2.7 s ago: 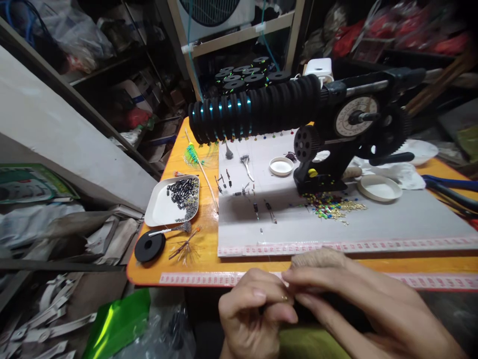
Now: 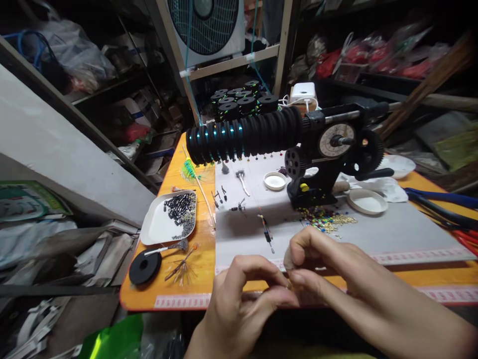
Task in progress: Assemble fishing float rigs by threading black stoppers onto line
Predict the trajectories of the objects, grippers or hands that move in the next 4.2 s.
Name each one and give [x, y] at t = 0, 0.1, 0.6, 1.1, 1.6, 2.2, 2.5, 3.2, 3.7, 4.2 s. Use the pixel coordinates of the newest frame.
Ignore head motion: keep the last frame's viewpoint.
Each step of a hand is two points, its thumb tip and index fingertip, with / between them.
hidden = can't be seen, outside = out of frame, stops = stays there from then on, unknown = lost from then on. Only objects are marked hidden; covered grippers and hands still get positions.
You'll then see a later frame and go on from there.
fishing line rig with black stoppers and beads: [267, 235] [265, 235] [265, 232] [280, 240] [266, 235] [254, 230] [255, 229] [249, 223] [247, 224] [245, 220]
left hand: [288, 297]/[277, 280] [291, 300]/[277, 278] [268, 286]/[266, 281] [267, 278]/[259, 274] [285, 268]/[310, 260] [266, 263]/[278, 266] [268, 262]/[277, 270] [271, 251]/[284, 256] [262, 252]/[272, 263] [266, 248]/[276, 254]
right hand: [296, 270]/[297, 277] [297, 270]/[300, 279] [310, 279]/[295, 268] [322, 285]/[323, 292] [321, 265]/[321, 267] [325, 275]/[289, 267] [309, 269]/[308, 277] [301, 266]/[285, 273] [315, 254]/[312, 243] [303, 258]/[296, 265]

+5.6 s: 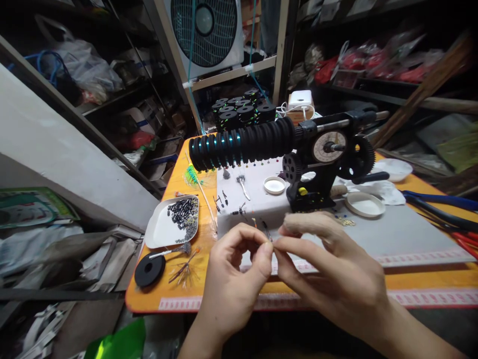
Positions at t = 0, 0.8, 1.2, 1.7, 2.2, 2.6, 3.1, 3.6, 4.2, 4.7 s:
fishing line rig with black stoppers and beads: [255, 222] [254, 222] [254, 224] [252, 230] [261, 236] [261, 238] [263, 239] [260, 241] [263, 237] [259, 240]
left hand: [270, 245]/[270, 254] [264, 252]/[272, 258] [269, 251]/[270, 253] [261, 259]/[267, 262] [270, 265]/[278, 265] [275, 265]/[276, 271] [277, 269]/[277, 274] [276, 268]/[275, 276] [283, 273]/[279, 281] [277, 266]/[282, 273]
right hand: [284, 249]/[278, 253] [285, 250]/[277, 251] [287, 250]/[272, 249] [292, 251]/[289, 259] [289, 257]/[288, 268] [286, 262]/[282, 269] [283, 263]/[281, 275] [293, 275]/[282, 265] [283, 270]/[281, 280] [289, 265]/[288, 273]

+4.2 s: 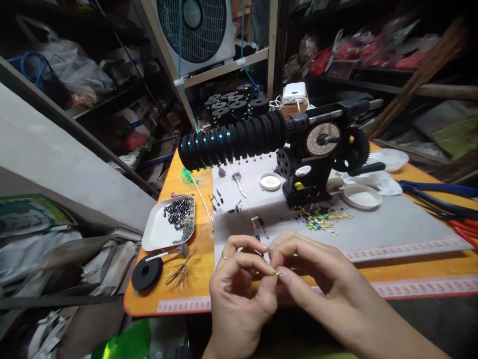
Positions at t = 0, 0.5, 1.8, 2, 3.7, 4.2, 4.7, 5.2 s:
fishing line rig with black stoppers and beads: [257, 235] [253, 238] [259, 227] [266, 230] [262, 225] [267, 229] [269, 229] [273, 235]
left hand: [278, 272]/[273, 280] [271, 265]/[275, 272] [252, 262]/[264, 255] [255, 258]/[261, 258] [242, 110]/[225, 138] [256, 249]/[269, 245] [268, 263]/[280, 265] [263, 261]/[271, 266]
right hand: [277, 269]/[275, 279] [284, 263]/[283, 271] [285, 256]/[281, 262] [286, 254]/[283, 260] [294, 252]/[290, 260] [299, 253]/[296, 261] [300, 258]/[296, 262] [298, 261]/[296, 263]

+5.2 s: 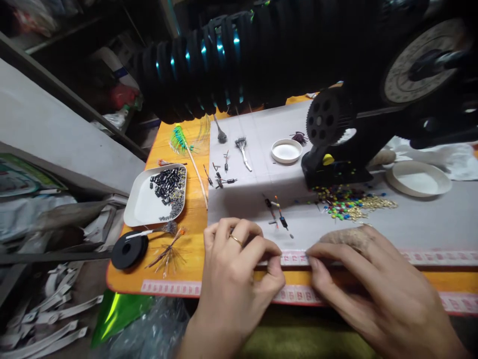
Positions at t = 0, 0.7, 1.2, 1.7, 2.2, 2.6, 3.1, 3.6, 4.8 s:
fishing line rig with black stoppers and beads: [283, 221] [296, 225] [299, 226] [300, 226] [300, 227] [304, 228] [310, 228] [315, 227] [299, 219]
left hand: [266, 251]/[277, 259] [273, 249]/[279, 256] [270, 252]/[278, 257] [272, 254]/[278, 259] [270, 253]/[277, 259] [272, 252]/[278, 258] [271, 251]/[278, 259] [271, 252]/[276, 259] [273, 261]/[284, 272]
right hand: [314, 258]/[311, 259] [318, 259]/[314, 257] [322, 259]/[316, 259] [323, 260]/[318, 260] [323, 257]/[318, 258] [325, 260]/[322, 261] [333, 260]/[333, 263] [337, 258]/[339, 266] [336, 266]/[335, 269]

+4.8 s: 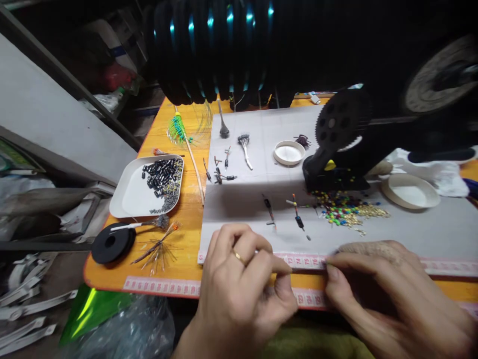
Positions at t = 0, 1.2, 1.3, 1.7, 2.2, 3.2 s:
fishing line rig with black stoppers and beads: [300, 222] [334, 276] [347, 290] [343, 263] [346, 263] [318, 264]
left hand: [271, 264]/[283, 276] [392, 356]/[392, 322] [432, 357]/outside [422, 328]/[430, 318] [409, 299]/[389, 307] [356, 301]/[378, 308]
right hand: [333, 271]/[332, 275] outside outside outside/[385, 346] outside unknown

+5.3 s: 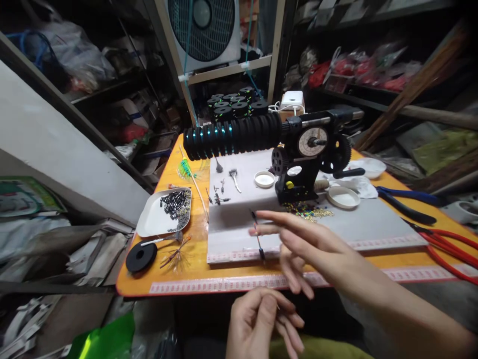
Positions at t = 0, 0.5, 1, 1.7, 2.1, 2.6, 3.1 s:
fishing line rig with black stoppers and beads: [261, 253] [253, 248] [252, 225] [250, 212] [241, 242] [232, 276] hidden
right hand: [277, 231]/[258, 217] [261, 179]/[251, 175] [232, 117]/[248, 135] [236, 138]/[244, 130] [233, 136]/[246, 132] [231, 117]/[246, 137] [231, 118]/[247, 139]

